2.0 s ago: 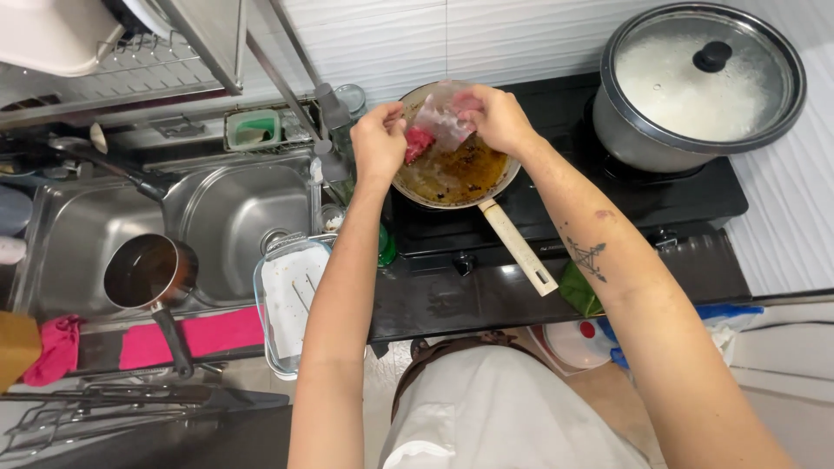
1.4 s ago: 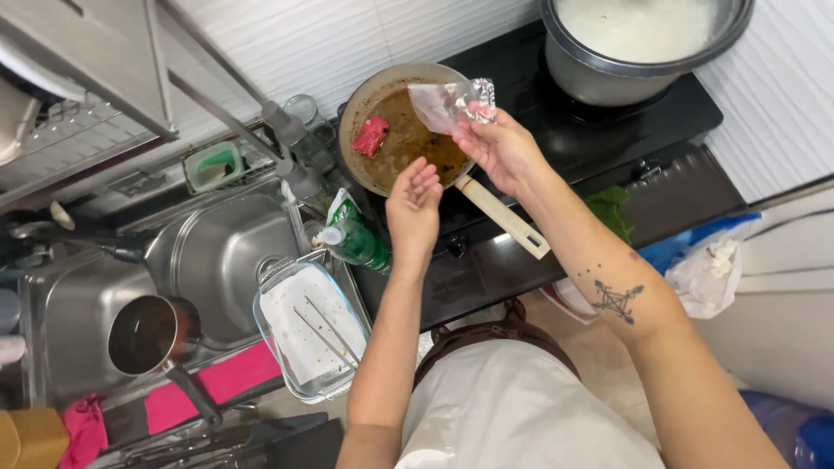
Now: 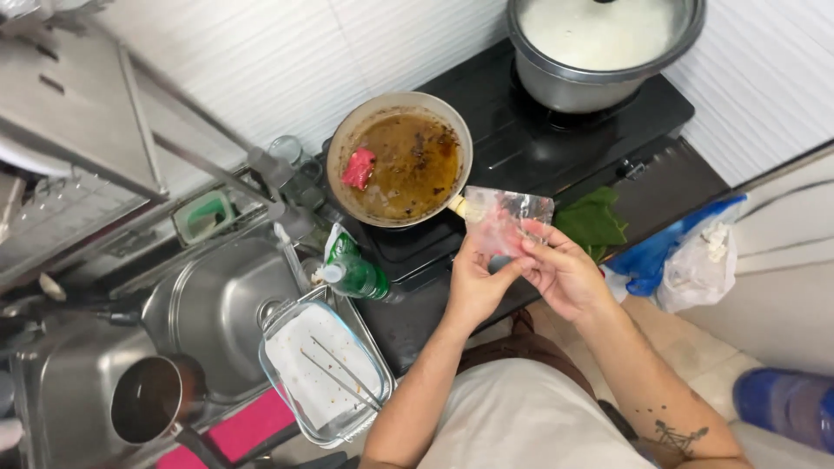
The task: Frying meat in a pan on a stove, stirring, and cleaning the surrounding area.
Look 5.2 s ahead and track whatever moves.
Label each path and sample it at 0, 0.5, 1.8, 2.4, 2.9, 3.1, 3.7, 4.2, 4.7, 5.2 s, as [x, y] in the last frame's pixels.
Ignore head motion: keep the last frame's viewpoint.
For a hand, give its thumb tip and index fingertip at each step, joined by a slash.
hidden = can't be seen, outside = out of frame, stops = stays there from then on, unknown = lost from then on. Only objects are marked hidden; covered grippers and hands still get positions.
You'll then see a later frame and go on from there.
small clear plastic bag: [506, 219] [648, 242] hidden [705, 270] [700, 291] stops
metal tongs: [345, 377] [345, 377] [345, 377] [345, 377] [352, 383] [331, 395] [449, 229] [421, 150] [407, 157] [428, 145]
left hand: [539, 264]/[512, 222] [613, 285]/[611, 229] [549, 455]/[515, 443] [481, 449]/[469, 450] [391, 414]/[386, 425] [374, 438]/[381, 435] [454, 351]/[461, 339] [461, 352]/[455, 335] [461, 328]/[451, 323] [459, 284]/[470, 289]
right hand: [529, 242]/[529, 225] [625, 290]/[609, 261] [681, 275]/[683, 265] [712, 274]/[717, 273] [620, 339]/[609, 339] [536, 353]/[527, 351] [442, 320]/[429, 323] [456, 170]/[464, 162] [433, 168]/[437, 160] [458, 163]/[459, 152]

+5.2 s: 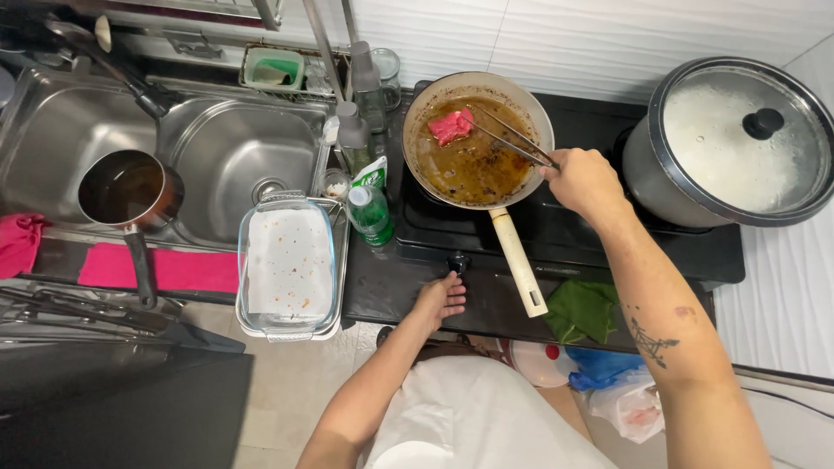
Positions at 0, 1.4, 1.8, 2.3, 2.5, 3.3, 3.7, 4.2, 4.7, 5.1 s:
raw red meat: [451, 126] [451, 126] [446, 127] [446, 127] [444, 129] [457, 143] [447, 136] [437, 132] [441, 129] [433, 126]
metal tongs: [516, 139] [509, 141] [501, 144] [504, 142] [500, 148] [542, 168] [509, 147] [500, 159] [514, 158] [490, 146]
left hand: [455, 273]/[459, 283] [432, 301]/[430, 309] [420, 304]/[419, 310] [419, 305]/[418, 310] stops
right hand: [540, 171]/[545, 162] [527, 170]/[534, 168] [520, 169]/[527, 165] [523, 172]/[532, 165] [518, 177]/[527, 168] [562, 200]/[568, 191] [527, 185]/[531, 176] [522, 188]/[525, 183] [542, 191]/[547, 186] [512, 175]/[514, 168]

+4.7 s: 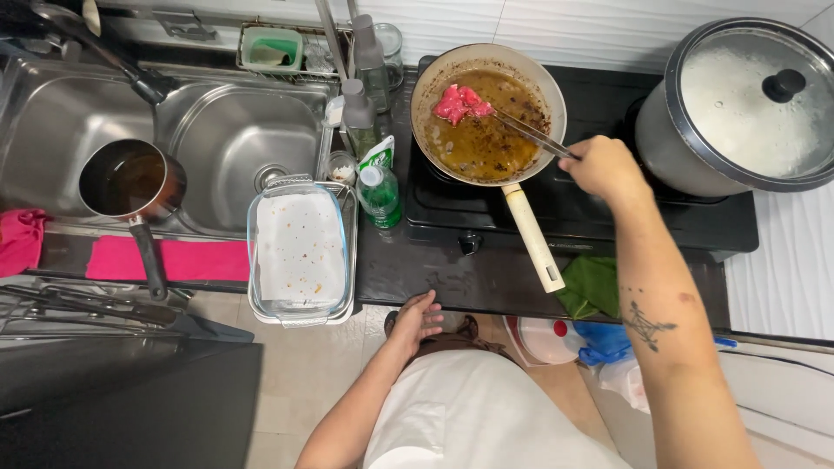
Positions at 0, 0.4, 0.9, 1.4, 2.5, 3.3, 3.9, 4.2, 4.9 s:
raw red meat: [461, 104] [452, 102] [460, 102] [473, 97] [484, 97] [489, 92] stops
metal tongs: [532, 134] [506, 123] [499, 126] [504, 130] [513, 138] [520, 129] [536, 124] [524, 114] [517, 111]
left hand: [432, 291]/[432, 296] [432, 291]/[432, 297] [431, 292]/[432, 298] [433, 293]/[434, 299] [435, 297]/[435, 302] [432, 298]/[438, 304] [380, 355]/[377, 353] [366, 390]/[358, 391] [368, 375]/[362, 376]
right hand: [565, 166]/[569, 161] [533, 151]/[534, 144] [526, 153]/[527, 148] [531, 160]/[533, 154] [541, 169]/[545, 162] [546, 159]/[551, 159] [556, 150]/[562, 157] [547, 144]/[545, 150] [542, 144]/[544, 150]

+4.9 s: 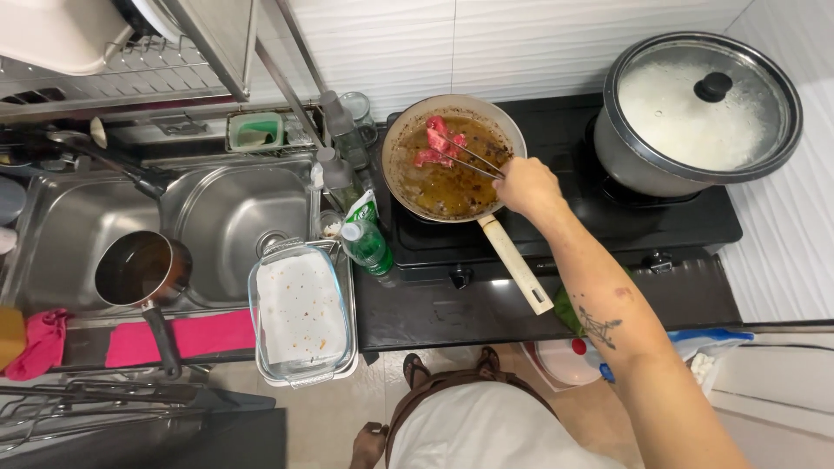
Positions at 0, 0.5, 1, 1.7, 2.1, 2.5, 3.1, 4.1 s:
metal tongs: [469, 156] [481, 154] [469, 166] [489, 169] [472, 174] [467, 161] [473, 170] [476, 147]
left hand: [386, 426]/[380, 428] [385, 425]/[379, 426] [383, 420]/[378, 423] [387, 429]/[381, 430] [387, 419]/[381, 420] [389, 425]/[383, 426] [398, 405]/[400, 414] [466, 283]/[474, 292]
right hand: [497, 182]/[502, 185] [506, 178]/[507, 179] [498, 189]/[500, 192] [514, 190]/[517, 190] [499, 190]/[503, 195] [495, 182]/[502, 175] [516, 197]/[509, 196] [501, 169]/[507, 161]

